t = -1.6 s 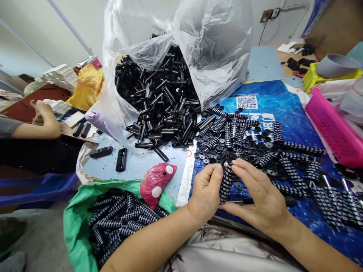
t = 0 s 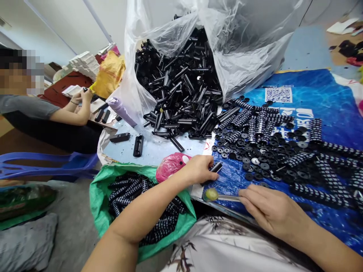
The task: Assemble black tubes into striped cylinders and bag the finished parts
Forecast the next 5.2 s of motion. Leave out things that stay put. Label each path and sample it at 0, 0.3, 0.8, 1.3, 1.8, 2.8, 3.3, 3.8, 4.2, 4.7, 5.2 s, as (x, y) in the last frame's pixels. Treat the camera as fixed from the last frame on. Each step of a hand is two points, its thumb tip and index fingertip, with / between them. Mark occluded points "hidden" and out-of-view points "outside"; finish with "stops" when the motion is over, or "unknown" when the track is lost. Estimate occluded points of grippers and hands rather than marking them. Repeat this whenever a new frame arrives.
small mallet with yellow tip: (244, 199) (253, 205) (272, 198) (272, 198) (272, 198) (272, 198) (272, 198) (261, 205) (247, 177) (240, 202) (257, 198)
black tube: hidden hidden (180, 141) (190, 141) (237, 158) (252, 166) (251, 172) (213, 163) (213, 170) (212, 170) hidden
striped cylinder: hidden hidden (336, 142) (342, 148) (284, 184) (258, 179) (253, 183) (213, 163) (213, 170) (212, 170) hidden
left hand: (214, 179)/(207, 172) (170, 173)/(170, 169) (179, 141)/(176, 144) (196, 135)/(190, 138) (247, 156)/(240, 161) (256, 162)/(258, 173) (261, 169)/(262, 174) (223, 168)/(220, 164) (221, 179)/(215, 173) (210, 182)/(206, 175) (204, 128)/(202, 128)
right hand: (242, 200)/(239, 200) (251, 206)/(251, 203) (345, 149)/(336, 143) (340, 148)/(326, 132) (288, 155)/(258, 159) (246, 196)/(279, 164) (245, 195)/(269, 169) (257, 205)/(251, 196) (250, 182)/(246, 175) (241, 204)/(234, 199) (266, 189)/(261, 181)

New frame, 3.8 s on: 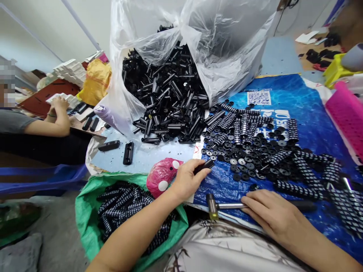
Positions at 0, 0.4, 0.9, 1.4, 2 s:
small mallet with yellow tip: (250, 206) (235, 179) (231, 204) (247, 198) (247, 198)
black tube: (203, 167) (204, 173) (202, 174) hidden hidden
striped cylinder: (203, 167) (204, 173) (202, 174) hidden hidden
black tube: hidden hidden hidden (194, 124) (181, 125)
left hand: (212, 171)/(210, 167) (212, 182)/(206, 176) (201, 186)/(196, 179) (192, 132)/(191, 133) (184, 129)/(183, 129)
right hand: (246, 206)/(240, 198) (238, 183)/(234, 177) (231, 206)/(224, 201) (253, 189)/(248, 182) (287, 122)/(295, 113)

